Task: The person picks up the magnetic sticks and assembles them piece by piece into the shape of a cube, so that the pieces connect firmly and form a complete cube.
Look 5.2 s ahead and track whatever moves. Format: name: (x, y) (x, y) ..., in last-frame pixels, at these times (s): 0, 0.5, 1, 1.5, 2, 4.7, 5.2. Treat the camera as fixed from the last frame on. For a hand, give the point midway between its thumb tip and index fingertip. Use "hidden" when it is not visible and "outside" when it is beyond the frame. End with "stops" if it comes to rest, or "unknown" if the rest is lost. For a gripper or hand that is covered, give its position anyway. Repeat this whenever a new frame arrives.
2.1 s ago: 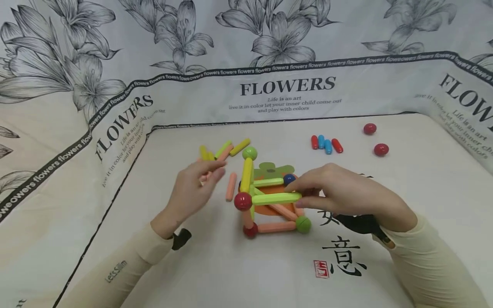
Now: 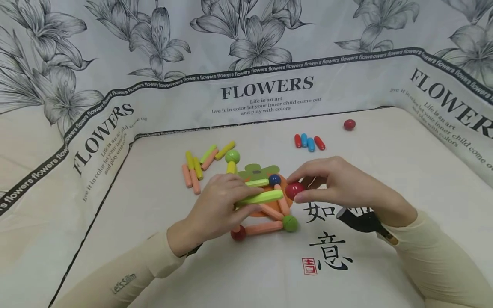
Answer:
peach magnetic stick: (217, 191) (217, 191) (217, 191) (220, 186) (209, 218) (289, 213) (289, 213)
short red magnetic stick: (320, 143) (320, 143) (320, 143) (320, 143) (320, 143) (320, 143) (310, 133)
left hand: (270, 201) (226, 174) (221, 185) (224, 185) (222, 212) (234, 206) (232, 206)

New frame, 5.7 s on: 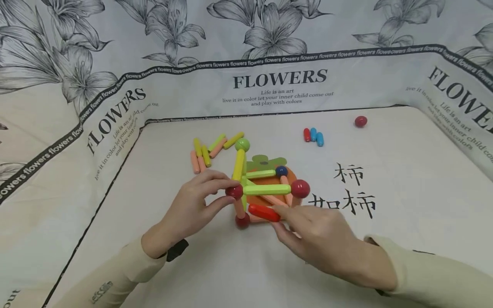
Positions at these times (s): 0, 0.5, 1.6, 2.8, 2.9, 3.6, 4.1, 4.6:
short red magnetic stick: (264, 212) (252, 201) (256, 199) stops
peach magnetic stick: (202, 163) (202, 163) (206, 171) (221, 214) (250, 231) (282, 211) (281, 209) (279, 206)
left hand: (244, 194) (245, 194) (214, 168) (235, 213) (259, 227) (289, 204) (285, 200) (283, 196)
right hand: (279, 209) (272, 212) (302, 193) stops

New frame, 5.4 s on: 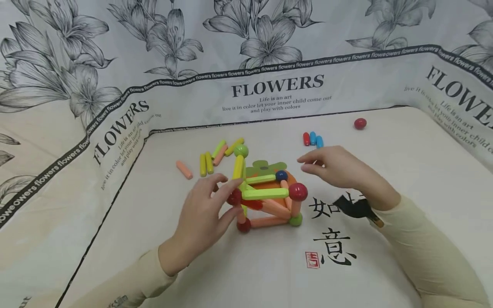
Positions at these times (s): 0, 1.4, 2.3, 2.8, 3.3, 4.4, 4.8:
magnetic stick cube frame: (266, 192) (264, 178) stops
lime green magnetic stick: (266, 193) (237, 162) (237, 158) stops
red magnetic ball: (298, 192) (233, 185) stops
peach magnetic stick: (296, 208) (239, 201) stops
short red magnetic stick: (252, 204) (243, 161) hidden hidden hidden hidden hidden
peach magnetic stick: (277, 210) (245, 187) hidden hidden hidden hidden hidden
peach magnetic stick: (184, 169) (184, 169) (184, 169) (186, 174) (182, 149) (273, 178) (270, 181)
left hand: (251, 197) (247, 146) (252, 184) (196, 166) (195, 155) (275, 183) (272, 185)

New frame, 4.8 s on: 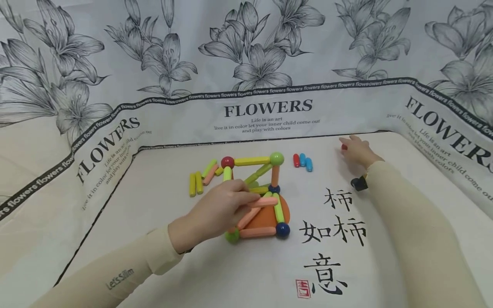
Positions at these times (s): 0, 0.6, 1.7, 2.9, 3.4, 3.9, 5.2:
red magnetic ball: (344, 147) (349, 150) (360, 160) (284, 198) (286, 199) (291, 197) (299, 197)

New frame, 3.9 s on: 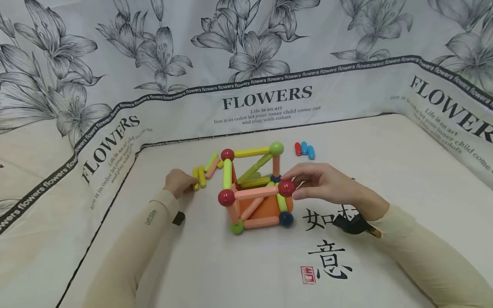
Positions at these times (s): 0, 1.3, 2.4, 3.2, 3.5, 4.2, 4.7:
red magnetic ball: (286, 188) (292, 188) (292, 187) (296, 189) (295, 190) (286, 188) (287, 188)
yellow magnetic stick: (196, 179) (197, 176) (251, 233) (291, 205) (289, 206) (285, 205) (285, 205)
left hand: (203, 184) (204, 188) (259, 236) (299, 208) (297, 207) (228, 195) (211, 178)

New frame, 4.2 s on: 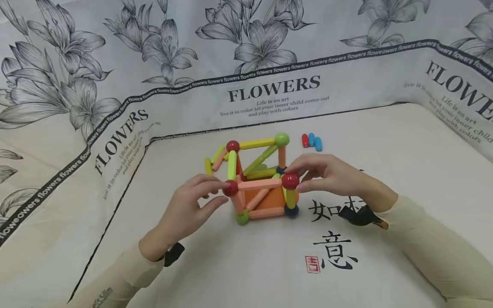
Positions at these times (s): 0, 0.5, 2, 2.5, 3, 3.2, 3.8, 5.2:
short blue magnetic stick: (318, 144) (318, 144) (324, 147) (267, 209) (249, 196) stops
yellow magnetic stick: (208, 166) (209, 167) (202, 163) (202, 163) (202, 163) (202, 163) (207, 168) (219, 211)
left hand: (232, 188) (217, 171) (236, 190) (235, 187) (236, 188) (236, 187) (217, 166) (230, 210)
right hand: (299, 181) (298, 182) (335, 155) (281, 207) (261, 205) (262, 205) (297, 159) (296, 177)

